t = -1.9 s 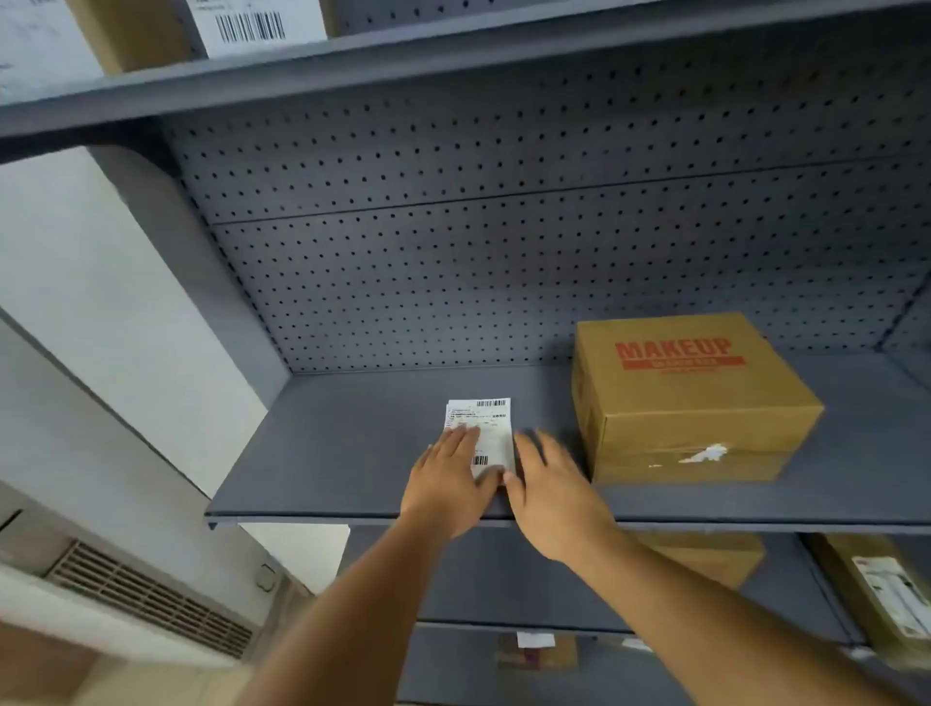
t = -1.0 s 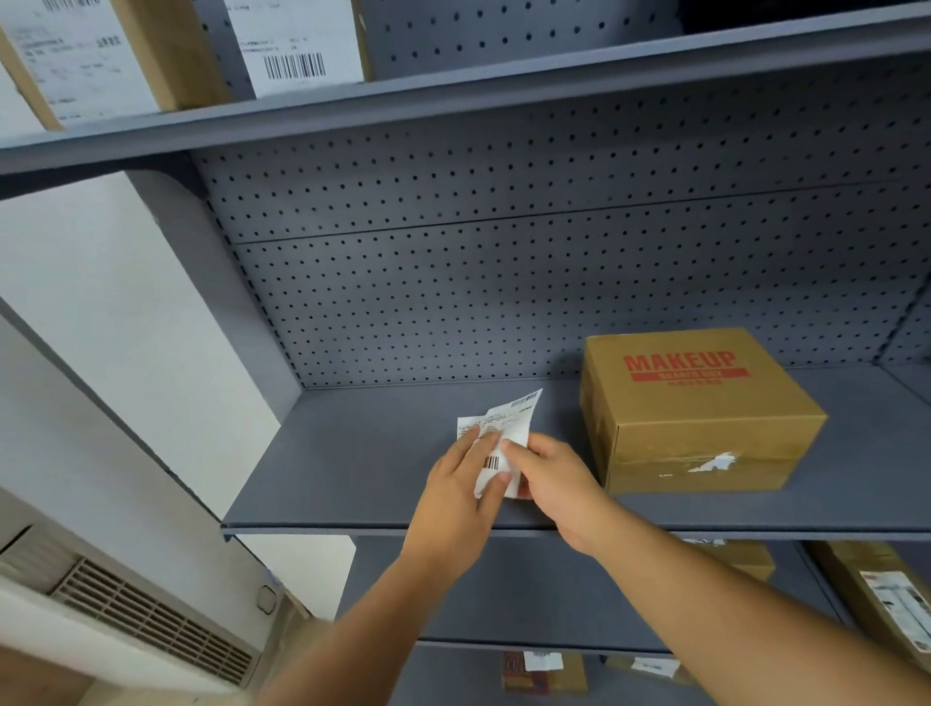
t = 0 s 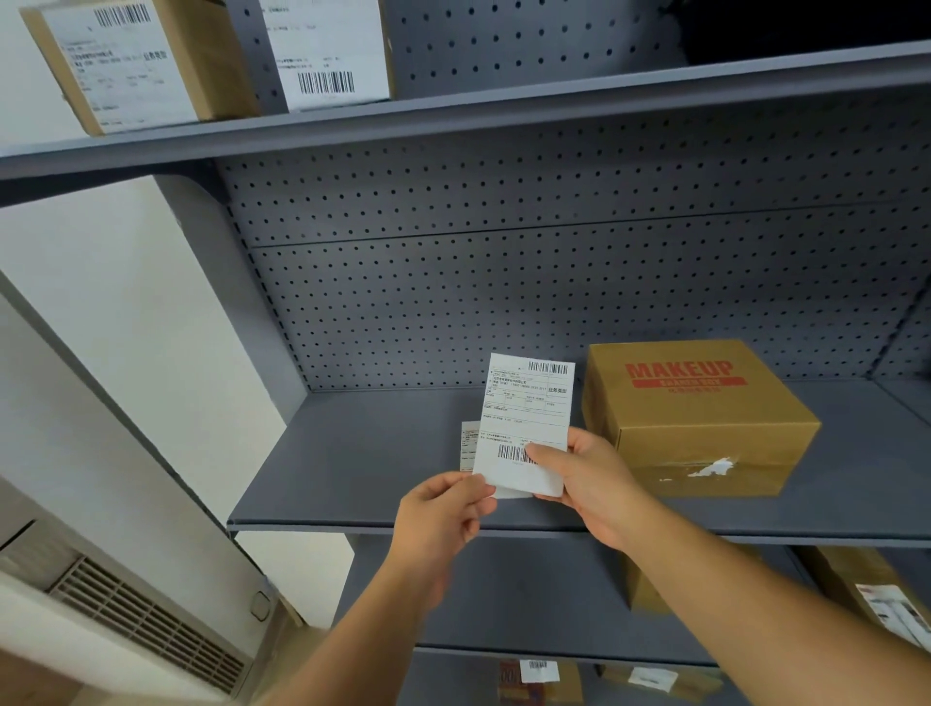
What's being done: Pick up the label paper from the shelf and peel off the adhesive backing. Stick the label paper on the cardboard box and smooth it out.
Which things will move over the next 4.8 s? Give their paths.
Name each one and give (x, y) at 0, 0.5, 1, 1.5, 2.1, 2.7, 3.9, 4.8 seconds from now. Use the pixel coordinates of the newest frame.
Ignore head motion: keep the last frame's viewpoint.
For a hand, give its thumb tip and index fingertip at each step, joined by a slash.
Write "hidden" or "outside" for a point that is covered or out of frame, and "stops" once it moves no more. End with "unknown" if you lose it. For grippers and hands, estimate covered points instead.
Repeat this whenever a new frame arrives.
white printed shipping label: (525, 424) (520, 427) (497, 468) (477, 452) (505, 448) (546, 384) (585, 329) (659, 346)
white label backing paper: hidden hidden hidden hidden (488, 451) (496, 425) (528, 434) (528, 434)
left hand: (486, 483)/(482, 482) (484, 491)/(481, 487) (479, 477)/(492, 478) (474, 460)/(492, 463) (462, 460)/(475, 460) (444, 456)/(465, 462) (496, 391)/(493, 408) (630, 343)/(628, 329)
right hand: (528, 447)/(520, 432) (524, 449)/(516, 434) (509, 453)/(512, 436) (483, 462)/(486, 465) (522, 419)/(509, 429) (589, 332)/(574, 340) (645, 283)/(626, 295) (725, 330)/(711, 337)

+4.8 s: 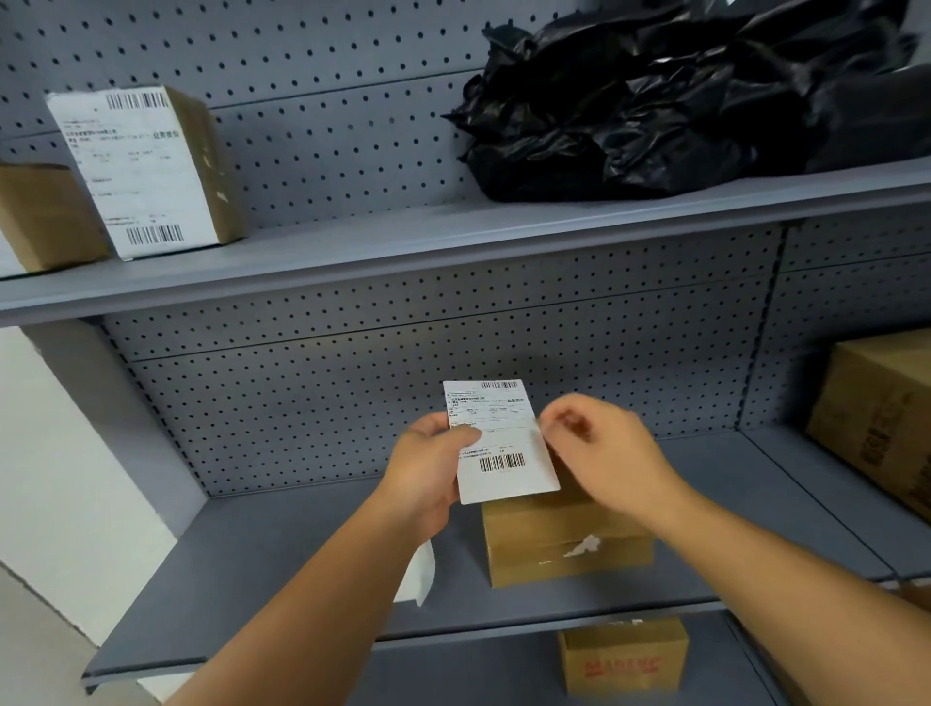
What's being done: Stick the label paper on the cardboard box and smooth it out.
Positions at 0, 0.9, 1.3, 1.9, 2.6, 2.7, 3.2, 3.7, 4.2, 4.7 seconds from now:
white printed shipping label: (499, 440) (591, 421) (567, 434) (559, 450) (557, 457) (558, 455) (556, 461) (557, 461) (560, 465) (559, 455)
left hand: (476, 437)/(479, 422) (499, 442)/(496, 428) (483, 460)/(485, 441) (485, 456)/(482, 439) (486, 458)/(482, 440) (487, 457)/(482, 440) (524, 431)/(532, 417) (532, 435)/(529, 418) (544, 447)/(548, 428) (522, 447)/(523, 433)
right hand: (548, 422)/(537, 429) (627, 415)/(624, 425) (601, 426)/(601, 437) (584, 435)/(587, 447) (579, 441)/(593, 455) (575, 445)/(596, 455) (558, 430)/(552, 424) (570, 429)/(564, 423) (561, 444)/(550, 439) (590, 446)/(577, 428)

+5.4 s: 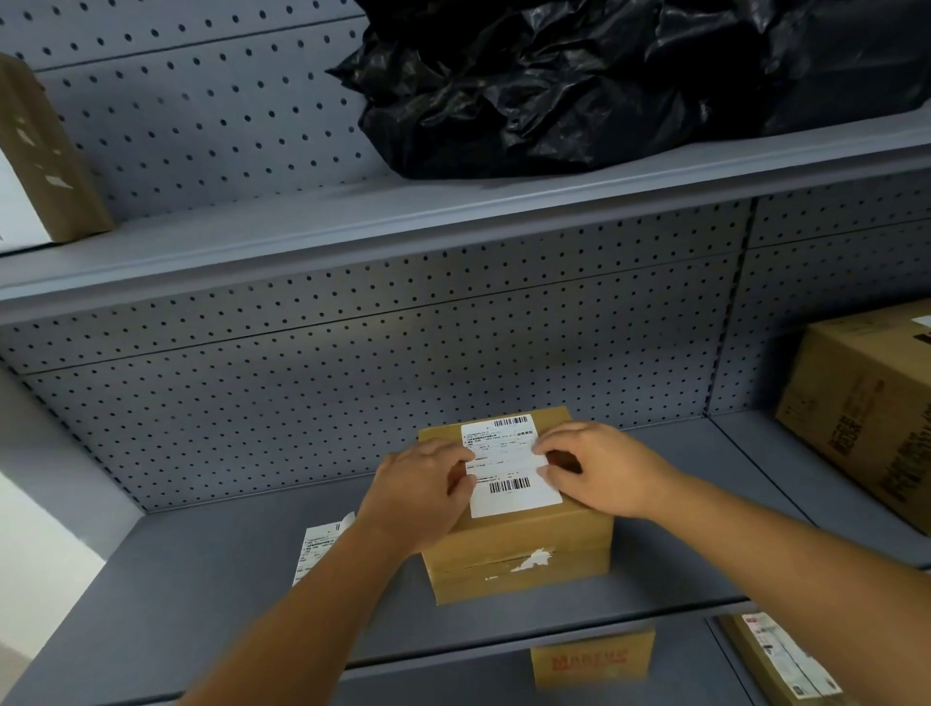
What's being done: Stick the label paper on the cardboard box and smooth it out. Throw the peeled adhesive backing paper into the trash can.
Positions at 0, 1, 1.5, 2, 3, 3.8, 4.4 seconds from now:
white label backing paper: (348, 523) (348, 523) (348, 523) (348, 523) (348, 523) (350, 571) (300, 578)
left hand: (472, 471)/(472, 449) (511, 494)/(514, 472) (466, 497)/(478, 480) (468, 498)/(483, 488) (241, 539)/(246, 515) (220, 584)/(223, 559) (287, 585)/(289, 543)
right hand: (543, 469)/(533, 446) (521, 493)/(512, 477) (545, 486)/(536, 472) (554, 487)/(541, 483) (314, 508)/(322, 472) (349, 563)/(348, 554) (295, 572)/(295, 552)

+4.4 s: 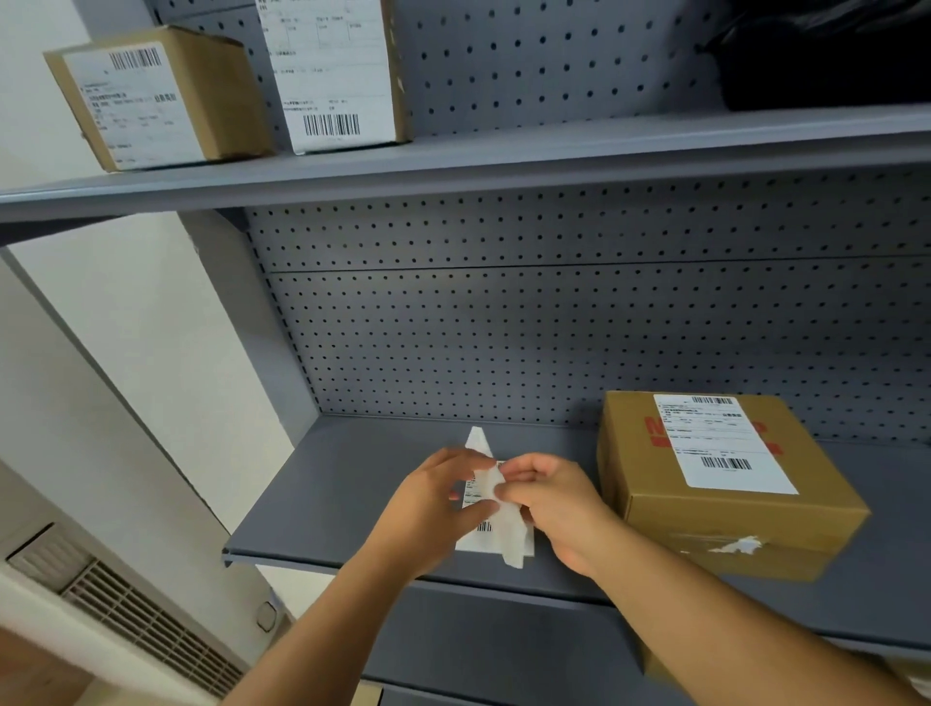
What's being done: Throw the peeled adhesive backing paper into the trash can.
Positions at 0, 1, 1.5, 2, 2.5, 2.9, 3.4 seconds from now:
white label backing paper: (498, 499) (470, 542) (473, 626) outside outside outside outside
left hand: (494, 502)/(496, 465) (452, 535)/(463, 531) (476, 632)/(468, 606) outside outside outside outside
right hand: (496, 493)/(496, 475) (460, 530)/(460, 525) (468, 620)/(455, 620) outside outside outside outside

